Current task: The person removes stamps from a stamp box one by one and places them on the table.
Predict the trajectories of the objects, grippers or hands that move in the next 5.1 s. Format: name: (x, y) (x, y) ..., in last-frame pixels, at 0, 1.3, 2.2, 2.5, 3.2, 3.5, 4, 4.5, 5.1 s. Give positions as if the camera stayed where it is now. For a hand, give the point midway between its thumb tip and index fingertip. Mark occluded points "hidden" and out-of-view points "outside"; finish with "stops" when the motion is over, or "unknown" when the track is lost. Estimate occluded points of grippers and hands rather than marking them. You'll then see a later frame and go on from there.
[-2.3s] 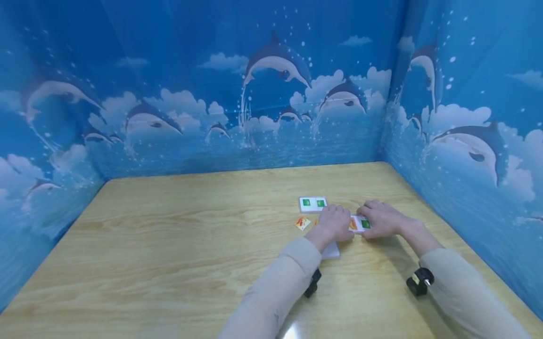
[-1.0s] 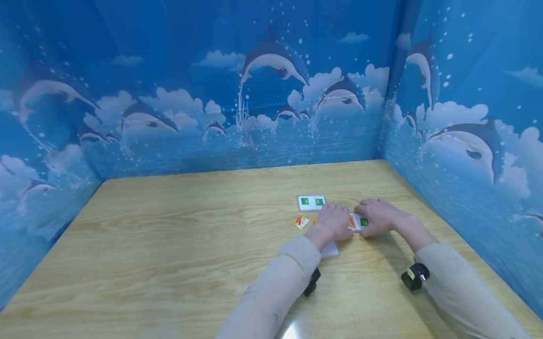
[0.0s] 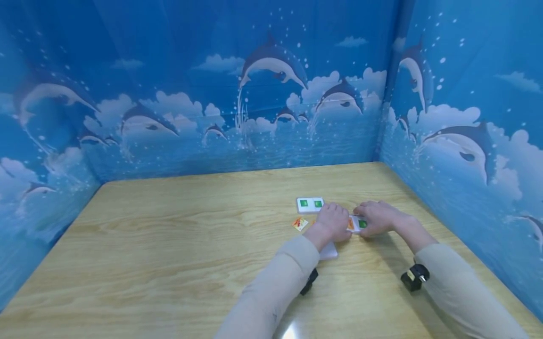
clear plastic stamp box lid: (357, 223) (364, 248) stops
right hand: (357, 224) (371, 248) (364, 243) (366, 228) (367, 217) (363, 218) stops

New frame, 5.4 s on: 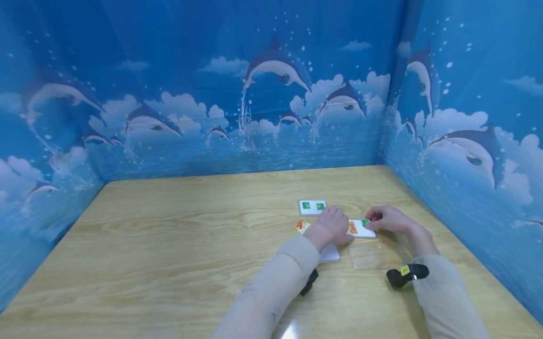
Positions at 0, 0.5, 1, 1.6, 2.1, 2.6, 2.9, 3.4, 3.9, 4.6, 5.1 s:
green stamp: (366, 223) (365, 223) (364, 222) (365, 222) (365, 212) (364, 212) (363, 212) (363, 214) (363, 213) (362, 215) hidden
right hand: (365, 224) (364, 223) (364, 223) (366, 219) (368, 210) (368, 209) (366, 210) (366, 208) (363, 207) (354, 219) (349, 224)

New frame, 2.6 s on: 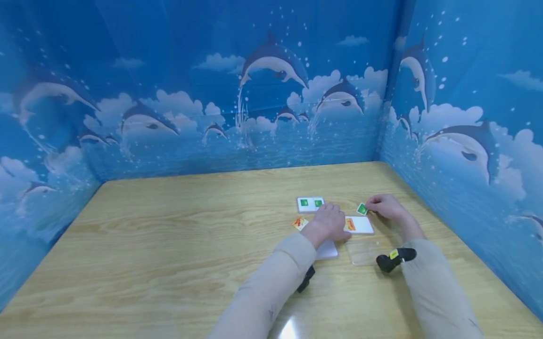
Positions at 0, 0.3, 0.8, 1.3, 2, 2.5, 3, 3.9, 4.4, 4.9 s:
right hand: (366, 207) (364, 207) (364, 206) (361, 205) (352, 216) (347, 222) (347, 222) (347, 221) (351, 217) (355, 214)

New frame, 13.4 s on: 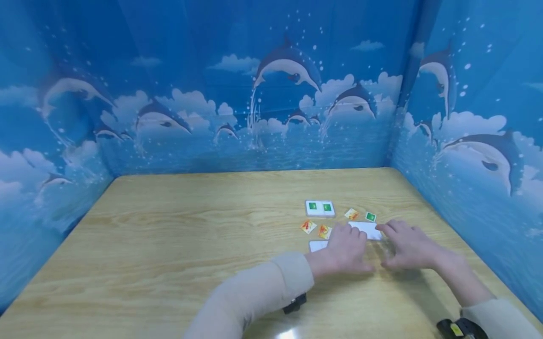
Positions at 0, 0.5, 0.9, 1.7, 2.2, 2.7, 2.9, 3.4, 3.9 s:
clear plastic stamp box lid: (375, 257) (376, 257) (376, 257) (374, 245) (368, 234) (366, 231) stops
left hand: (366, 256) (369, 262) (368, 263) (365, 248) (358, 236) (355, 233) stops
right hand: (378, 245) (380, 259) (379, 262) (379, 246) (372, 234) (368, 230) stops

